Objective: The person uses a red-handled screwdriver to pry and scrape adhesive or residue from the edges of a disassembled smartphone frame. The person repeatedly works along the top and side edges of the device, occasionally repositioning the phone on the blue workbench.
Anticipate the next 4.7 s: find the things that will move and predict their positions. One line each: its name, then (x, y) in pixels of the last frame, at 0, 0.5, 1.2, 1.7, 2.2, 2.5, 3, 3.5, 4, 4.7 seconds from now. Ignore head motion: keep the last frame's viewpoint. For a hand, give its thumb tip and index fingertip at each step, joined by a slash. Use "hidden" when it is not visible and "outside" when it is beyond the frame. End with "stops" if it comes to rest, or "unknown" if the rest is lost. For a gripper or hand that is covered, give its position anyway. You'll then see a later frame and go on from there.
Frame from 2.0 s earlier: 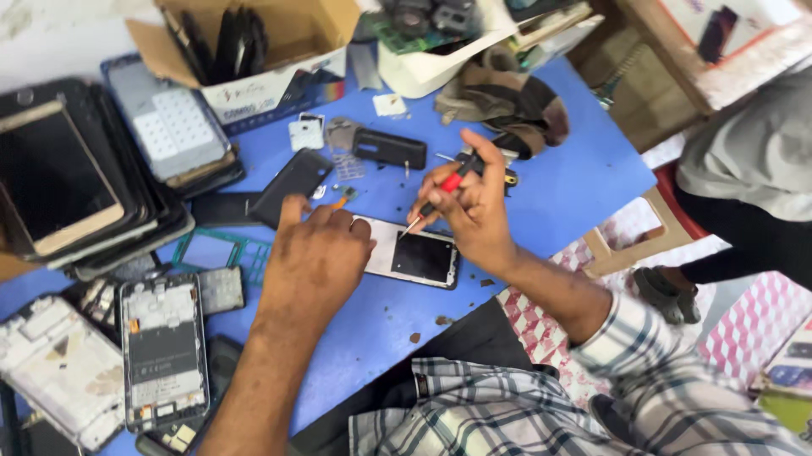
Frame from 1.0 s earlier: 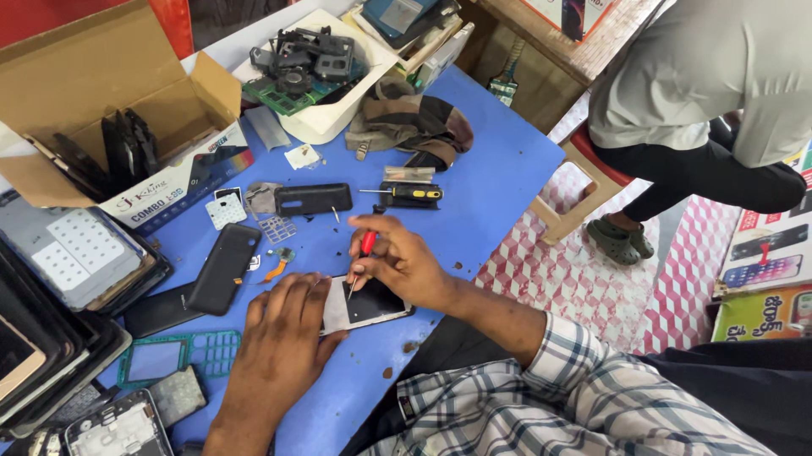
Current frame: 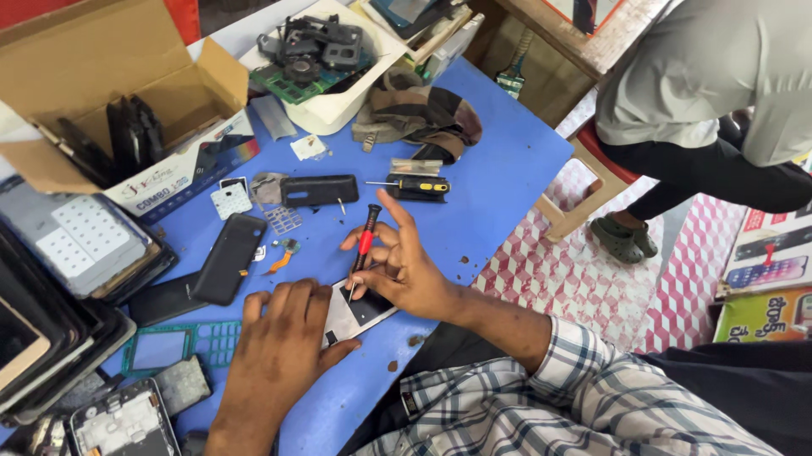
red and black screwdriver: (364, 244) (356, 240) (366, 241) (363, 261) (365, 270) (366, 272) (363, 269) (384, 260) (379, 258) (379, 267)
black and silver smartphone frame: (351, 308) (341, 308) (338, 290) (338, 285) (351, 287) (357, 287) (358, 283) (356, 288) (352, 282) (361, 277)
left hand: (355, 349)/(329, 286) (364, 346)/(320, 289) (349, 375)/(316, 286) (345, 366)/(318, 283) (359, 366)/(333, 283) (360, 365)/(339, 282) (357, 363)/(335, 280) (369, 364)/(333, 282) (369, 360)/(328, 283) (375, 360)/(335, 283)
right hand: (360, 277)/(383, 194) (352, 272)/(365, 199) (367, 272)/(376, 195) (366, 290)/(370, 217) (369, 301)/(371, 232) (369, 305)/(371, 236) (365, 301)/(366, 236) (386, 289)/(389, 216) (385, 286)/(378, 219) (385, 292)/(371, 237)

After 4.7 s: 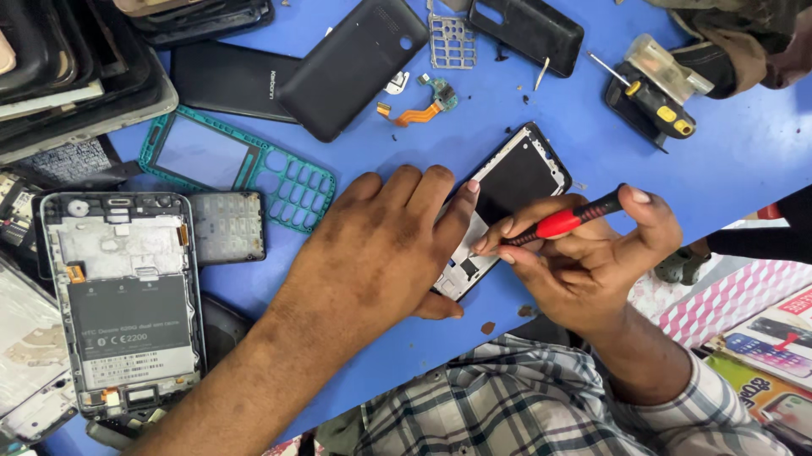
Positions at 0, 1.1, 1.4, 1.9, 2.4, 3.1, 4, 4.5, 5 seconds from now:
red and black screwdriver: (553, 227) (546, 212) (552, 205) (549, 210) (544, 217) (551, 205) (549, 215) stops
right hand: (507, 249)/(618, 196) (509, 247)/(608, 163) (511, 236)/(610, 160) (508, 236)/(604, 172) (504, 244)/(597, 176) (508, 233)/(603, 160) (506, 240)/(604, 168) stops

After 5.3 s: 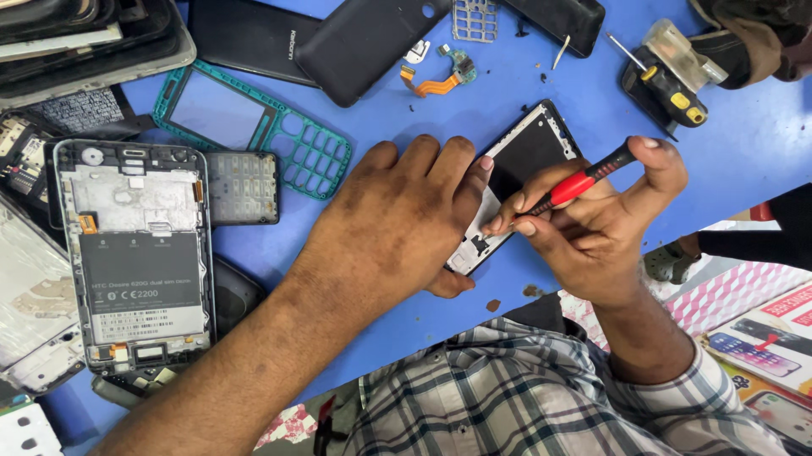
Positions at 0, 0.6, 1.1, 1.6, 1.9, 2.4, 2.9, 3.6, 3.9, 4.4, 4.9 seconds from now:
red and black screwdriver: (567, 190) (565, 191) (574, 192) (572, 199) (574, 196) (568, 194) (579, 192) (576, 197) (574, 197) (584, 192) (574, 201)
right hand: (522, 216)/(623, 149) (520, 219)/(625, 144) (527, 216)/(634, 153) (526, 221)/(632, 160) (526, 222)/(635, 159) (522, 219)/(624, 153) (529, 219)/(645, 151) (531, 219)/(638, 158) (532, 221)/(637, 159) (538, 215)/(649, 153) (531, 221)/(633, 164)

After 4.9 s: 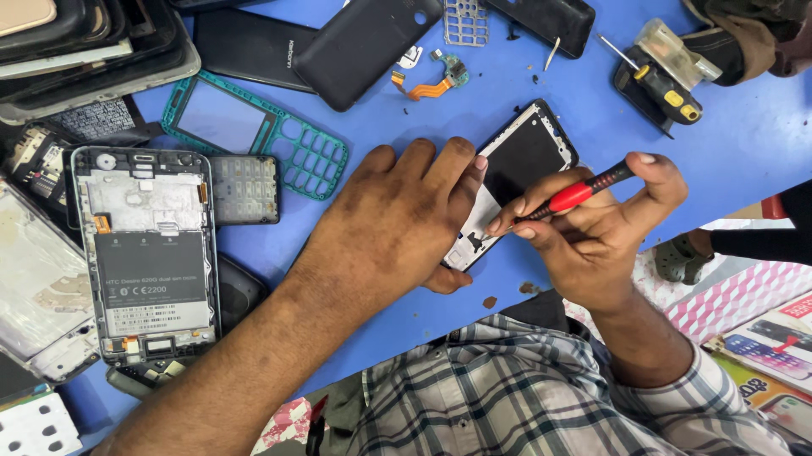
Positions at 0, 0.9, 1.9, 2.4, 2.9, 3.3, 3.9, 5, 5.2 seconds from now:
red and black screwdriver: (566, 199) (561, 197) (565, 196) (564, 196) (569, 190) (574, 198) (565, 193) (584, 186) (593, 181)
left hand: (453, 293)/(462, 163) (456, 291)/(462, 167) (456, 293)/(464, 163) (458, 292)/(464, 162) (457, 292)/(466, 164) (459, 290)/(469, 163) (458, 292)/(464, 166) (461, 294)/(486, 170) (461, 292)/(483, 174)
right hand: (525, 220)/(623, 162) (520, 221)/(620, 163) (526, 220)/(627, 158) (523, 222)/(621, 165) (525, 218)/(624, 161) (533, 221)/(633, 167) (523, 216)/(617, 163) (538, 208)/(648, 144) (549, 203)/(667, 134)

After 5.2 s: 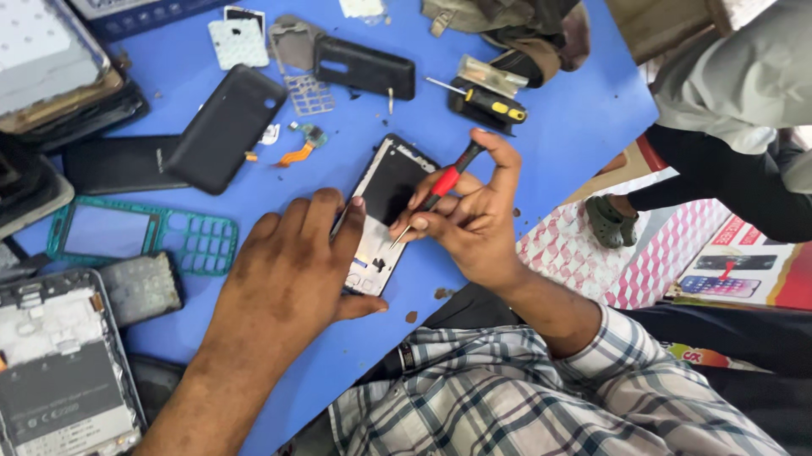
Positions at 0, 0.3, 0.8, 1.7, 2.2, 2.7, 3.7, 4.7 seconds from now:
red and black screwdriver: (441, 185) (440, 184) (435, 182) (428, 180) (439, 178) (455, 192) (444, 201) (452, 199)
left hand: (372, 316)/(347, 211) (370, 315)/(353, 203) (382, 318)/(369, 202) (384, 316)/(363, 207) (387, 316)/(360, 212) (383, 311)/(351, 207) (386, 317)/(353, 215) (385, 317)/(353, 215)
right hand: (419, 215)/(475, 132) (419, 216)/(473, 132) (415, 210)/(464, 127) (411, 207)/(451, 121) (421, 209)/(475, 124) (434, 220)/(489, 150) (422, 227)/(468, 168) (429, 221)/(480, 164)

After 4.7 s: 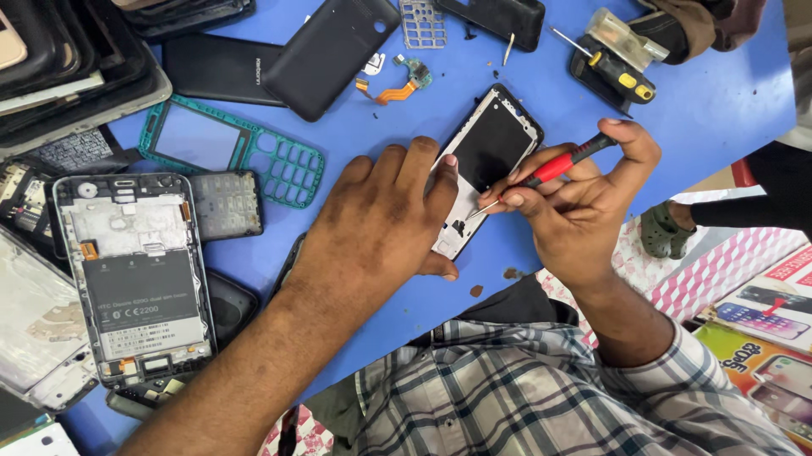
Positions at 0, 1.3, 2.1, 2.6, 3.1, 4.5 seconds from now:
right hand: (515, 188)/(596, 137) (505, 195)/(593, 142) (502, 197)/(580, 146) (506, 189)/(584, 141) (505, 198)/(581, 142) (506, 201)/(579, 137)

